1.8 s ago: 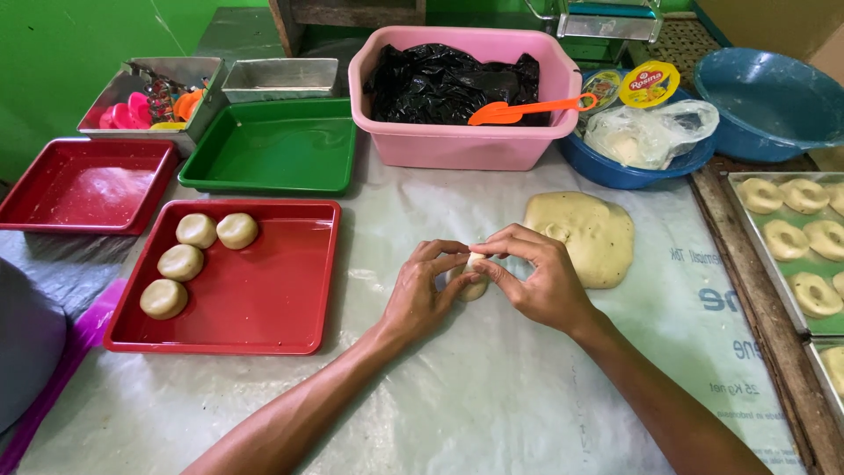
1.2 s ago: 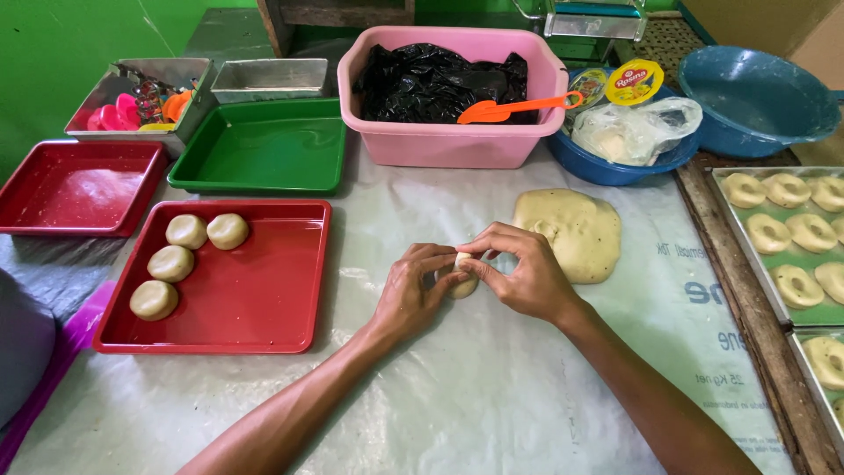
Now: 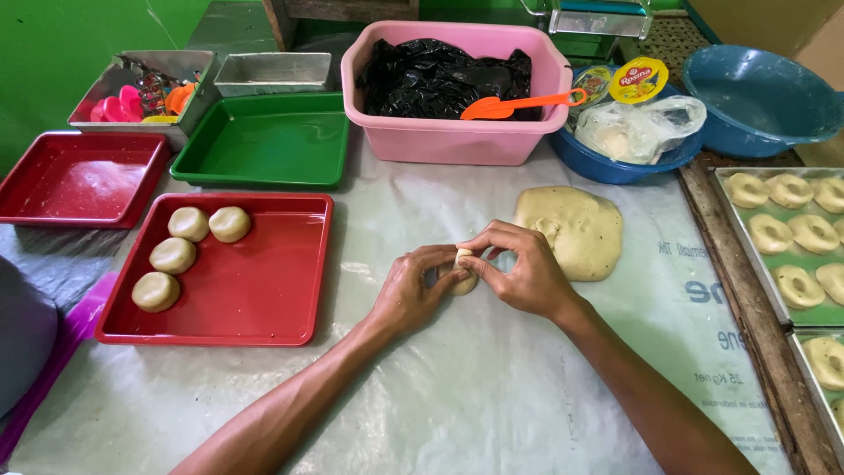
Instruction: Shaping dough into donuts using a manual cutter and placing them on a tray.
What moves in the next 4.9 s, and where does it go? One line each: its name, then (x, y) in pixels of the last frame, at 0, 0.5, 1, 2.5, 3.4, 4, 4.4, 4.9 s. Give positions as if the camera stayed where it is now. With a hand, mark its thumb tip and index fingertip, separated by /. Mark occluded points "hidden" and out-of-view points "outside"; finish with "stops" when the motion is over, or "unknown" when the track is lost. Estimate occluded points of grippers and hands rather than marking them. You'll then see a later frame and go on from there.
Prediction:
white tube dough cutter: (463, 260) (462, 260) (463, 262) (461, 261) (461, 262) (491, 256) (462, 283) (461, 296)
small dough scrap: hidden hidden hidden hidden hidden (505, 233) (473, 262) (481, 273)
left hand: (463, 273)/(464, 256) (470, 299)/(459, 234) (470, 301)/(459, 237) (470, 301)/(459, 237) (473, 283)/(459, 267) (478, 290)/(463, 242) (473, 293)/(469, 294) (472, 307)/(468, 299)
right hand: (463, 263)/(461, 250) (463, 261)/(466, 249) (469, 262)/(464, 247) (458, 264)/(471, 253) (466, 263)/(462, 248) (504, 241)/(498, 228) (478, 270)/(462, 263) (471, 299)/(460, 261)

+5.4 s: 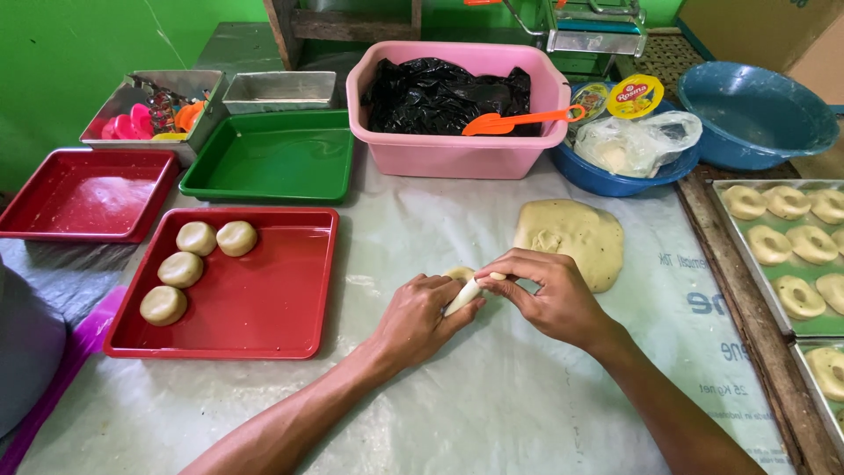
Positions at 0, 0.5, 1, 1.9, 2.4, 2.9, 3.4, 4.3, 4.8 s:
white tube dough cutter: (464, 297) (463, 303) (464, 300) (429, 273) (443, 282) (446, 302) (453, 314) (435, 294) (517, 326)
round donut dough piece: (460, 280) (460, 280) (460, 280) (460, 280) (460, 280) (458, 282) (455, 282) (474, 299) (719, 303)
small dough scrap: (496, 276) (495, 287) (520, 271) (551, 246) hidden hidden hidden hidden hidden
left hand: (478, 307)/(459, 307) (476, 313)/(458, 307) (474, 311)/(454, 311) (442, 265)/(438, 293) (451, 295)/(442, 281) (447, 317)/(447, 287) (452, 332)/(459, 295) (441, 305)/(426, 301) (523, 338)/(528, 321)
right hand: (486, 284)/(479, 275) (483, 301)/(479, 284) (505, 286)/(499, 275) (551, 253)/(549, 237) (500, 285)/(482, 268) (481, 296)/(457, 268) (471, 293)/(450, 264) (474, 300)/(468, 283) (709, 299)/(689, 271)

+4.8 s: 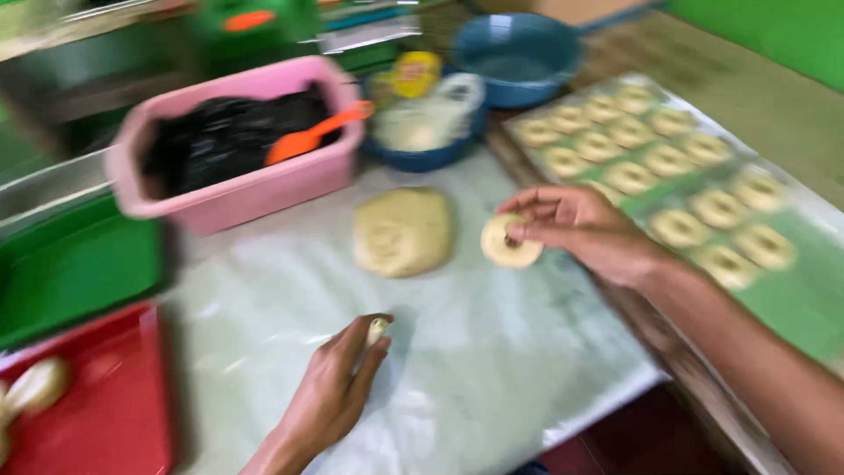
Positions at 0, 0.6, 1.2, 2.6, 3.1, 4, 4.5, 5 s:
white tube dough cutter: (376, 331) (647, 332) (683, 350) (358, 394) (282, 383) (282, 391) (282, 395) (272, 399)
round donut dough piece: (510, 240) (826, 245) (805, 231) hidden hidden hidden hidden hidden
left hand: (383, 341)/(386, 322) (658, 342)/(671, 322) (690, 363)/(716, 336) (364, 401)/(369, 391) (288, 396)/(291, 381) (312, 389)/(316, 371) (293, 416)/(302, 401) (281, 417)/(291, 404)
right hand: (518, 233)/(500, 215) (840, 238)/(836, 224) (811, 223)/(815, 214) (448, 283)/(437, 273) (131, 406)/(121, 395) outside outside outside

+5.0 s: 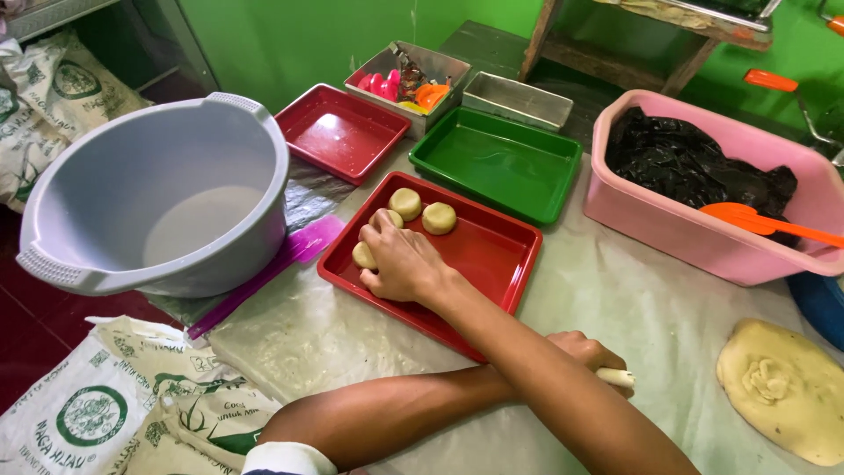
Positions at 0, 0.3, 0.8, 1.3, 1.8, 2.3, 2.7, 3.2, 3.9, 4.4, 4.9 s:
white tube dough cutter: (613, 379) (619, 375) (612, 332) (627, 310) (649, 312) (637, 302) (664, 297) (697, 330) (704, 327) stops
round donut dough piece: (367, 255) (371, 261) (463, 289) (690, 329) (677, 334) (677, 338) (690, 338) (690, 338) (676, 339) (676, 340) (687, 344)
left hand: (617, 401)/(620, 396) (630, 393)/(619, 391) (614, 348)/(616, 339) (673, 324)/(641, 326) (698, 327)/(651, 331) (673, 309)/(638, 315) (685, 302)/(691, 299) (715, 344)/(725, 325) (675, 368)/(677, 315) (684, 366)/(679, 314) (695, 341)/(702, 319)
right hand: (364, 275)/(370, 238) (369, 274)/(373, 246) (475, 306)/(470, 271) (705, 333)/(695, 313) (696, 336)/(676, 313) (686, 334)/(672, 316) (699, 336)/(696, 315) (696, 350)/(727, 317) (706, 338)/(715, 304) (700, 338)/(707, 305) (719, 336)/(718, 310)

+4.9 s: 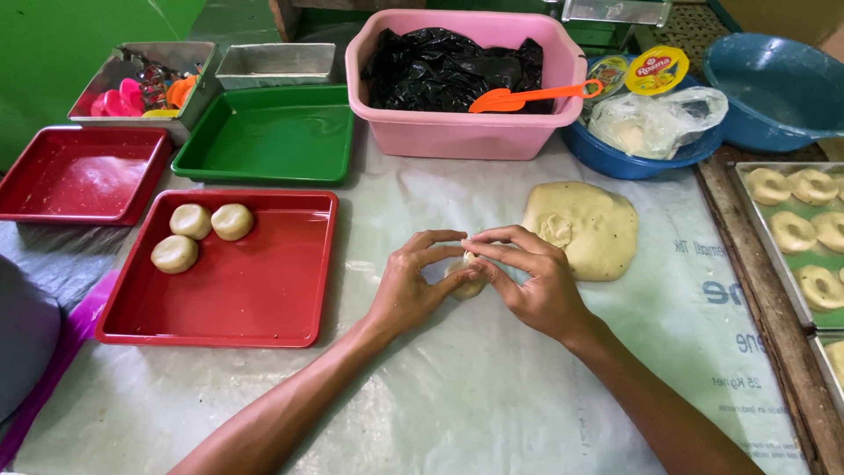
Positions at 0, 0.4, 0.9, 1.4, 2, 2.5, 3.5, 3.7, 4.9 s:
left hand: (470, 274)/(471, 250) (468, 272)/(469, 252) (463, 275)/(465, 255) (461, 277)/(461, 260) (471, 307)/(462, 250) stops
right hand: (475, 265)/(467, 242) (476, 267)/(466, 247) (472, 272)/(459, 252) (466, 274)/(456, 253) (466, 268)/(466, 253) (462, 267)/(468, 258) (463, 270)/(455, 254) (460, 270)/(464, 257) (459, 275)/(463, 259)

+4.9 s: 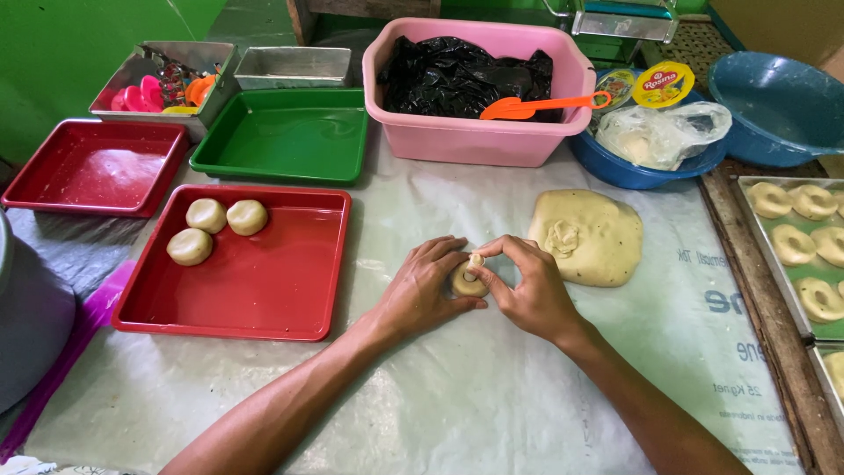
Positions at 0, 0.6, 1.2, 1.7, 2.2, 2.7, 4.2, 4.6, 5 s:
white tube dough cutter: (473, 267) (527, 262) (521, 272) hidden hidden hidden hidden hidden hidden
left hand: (482, 308)/(472, 257) (482, 307)/(470, 247) (485, 325)/(484, 274) (488, 334)/(462, 257) (487, 338)/(454, 256) (488, 343)/(454, 259) (508, 393)/(490, 296) (511, 401)/(496, 302) (464, 301)/(445, 249)
right hand: (473, 273)/(478, 257) (525, 240)/(528, 231) (507, 271)/(504, 258) (505, 291)/(479, 262) (494, 293)/(468, 257) (493, 291)/(466, 253) (508, 292)/(490, 275) (505, 288)/(489, 274) (489, 292)/(480, 257)

